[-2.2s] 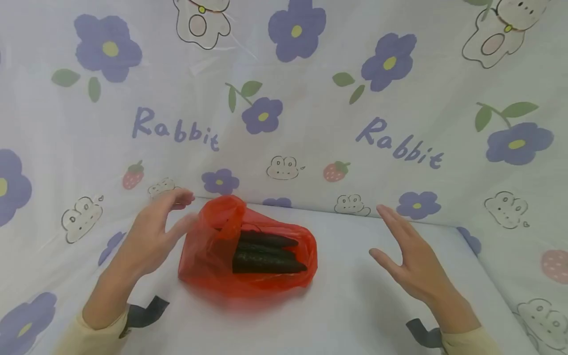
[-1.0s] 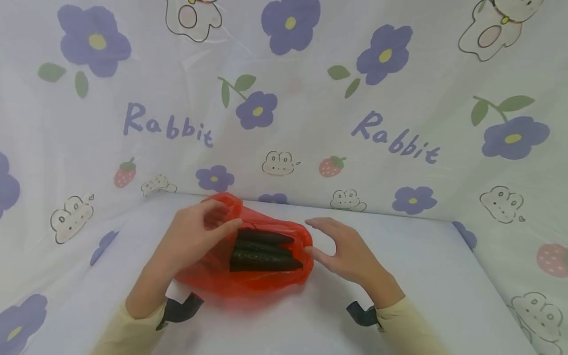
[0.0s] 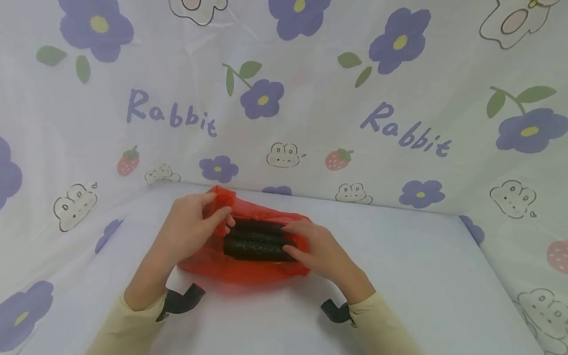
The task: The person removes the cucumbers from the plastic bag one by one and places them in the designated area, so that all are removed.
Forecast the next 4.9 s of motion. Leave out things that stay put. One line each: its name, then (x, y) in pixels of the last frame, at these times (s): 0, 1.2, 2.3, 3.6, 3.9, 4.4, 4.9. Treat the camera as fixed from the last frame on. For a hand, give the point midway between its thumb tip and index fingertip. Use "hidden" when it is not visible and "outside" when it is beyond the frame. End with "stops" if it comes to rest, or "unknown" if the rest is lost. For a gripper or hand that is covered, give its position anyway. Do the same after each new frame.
dark green cucumber: (250, 249) (242, 252) (262, 237) (273, 232) (284, 231) (302, 227) (324, 223)
left hand: (241, 211) (237, 215) (242, 211) (232, 210) stops
right hand: (288, 233) (270, 249) (278, 231) (310, 232) (319, 231) (334, 228) (353, 225)

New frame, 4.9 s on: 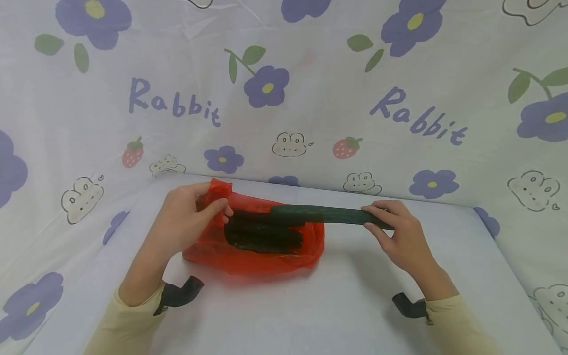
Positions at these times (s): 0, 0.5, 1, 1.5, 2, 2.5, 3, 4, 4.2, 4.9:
dark green cucumber: (335, 215) (355, 212) (367, 212) (380, 213) (381, 220) stops
right hand: (362, 214) (380, 212) (391, 213) (400, 215) (401, 220) (401, 220) (398, 221) (397, 223) (397, 222) (396, 217)

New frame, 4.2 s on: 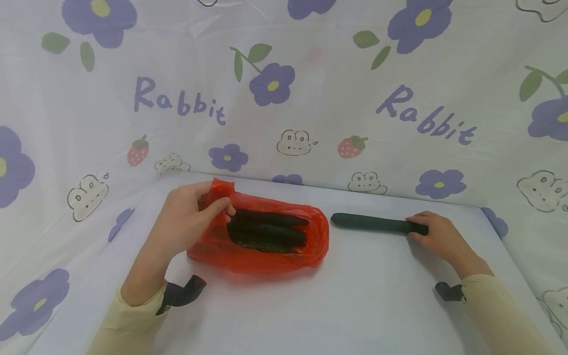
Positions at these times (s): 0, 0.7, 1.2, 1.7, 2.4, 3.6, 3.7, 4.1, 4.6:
right hand: (402, 222) (401, 218) (395, 210) (383, 205) (361, 201) (330, 205) (327, 205) (315, 207) (303, 209)

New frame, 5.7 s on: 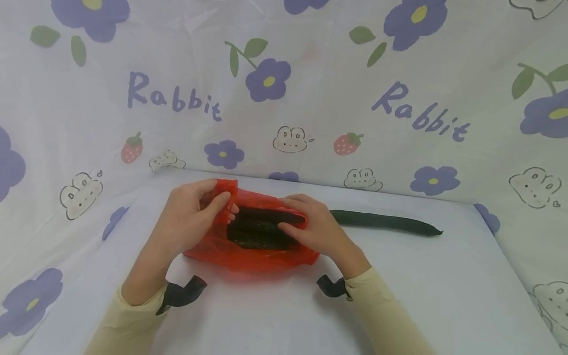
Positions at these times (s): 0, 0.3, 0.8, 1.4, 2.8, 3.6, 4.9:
dark green cucumber: (258, 229) (258, 229) (260, 227) (260, 227) (259, 227) (263, 219) (268, 216)
right hand: (283, 210) (279, 215) (276, 220) (273, 224) (270, 223) (279, 216) (297, 212)

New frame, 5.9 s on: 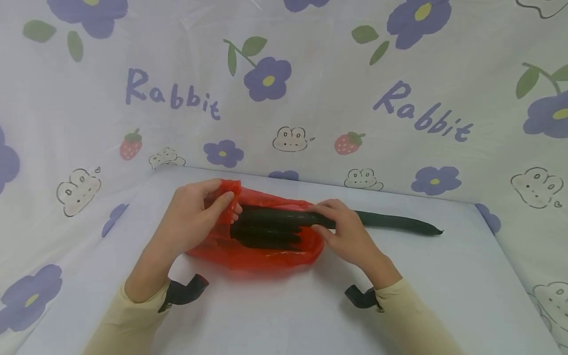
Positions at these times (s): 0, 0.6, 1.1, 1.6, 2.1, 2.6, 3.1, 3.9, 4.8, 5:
dark green cucumber: (279, 217) (298, 216) (317, 215) (340, 212) (358, 217) (377, 219) (390, 220) (390, 231) (387, 239) (387, 240)
right hand: (313, 216) (330, 216) (346, 215) (364, 214) (379, 218) (395, 221) (407, 221) (406, 231) (401, 237) (400, 238)

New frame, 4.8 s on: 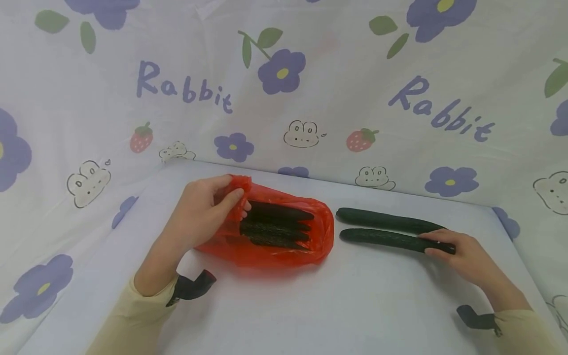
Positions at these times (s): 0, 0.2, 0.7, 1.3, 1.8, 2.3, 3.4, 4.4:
right hand: (412, 238) (411, 239) (412, 239) (411, 237) (411, 234) (411, 229) (376, 209) (333, 205)

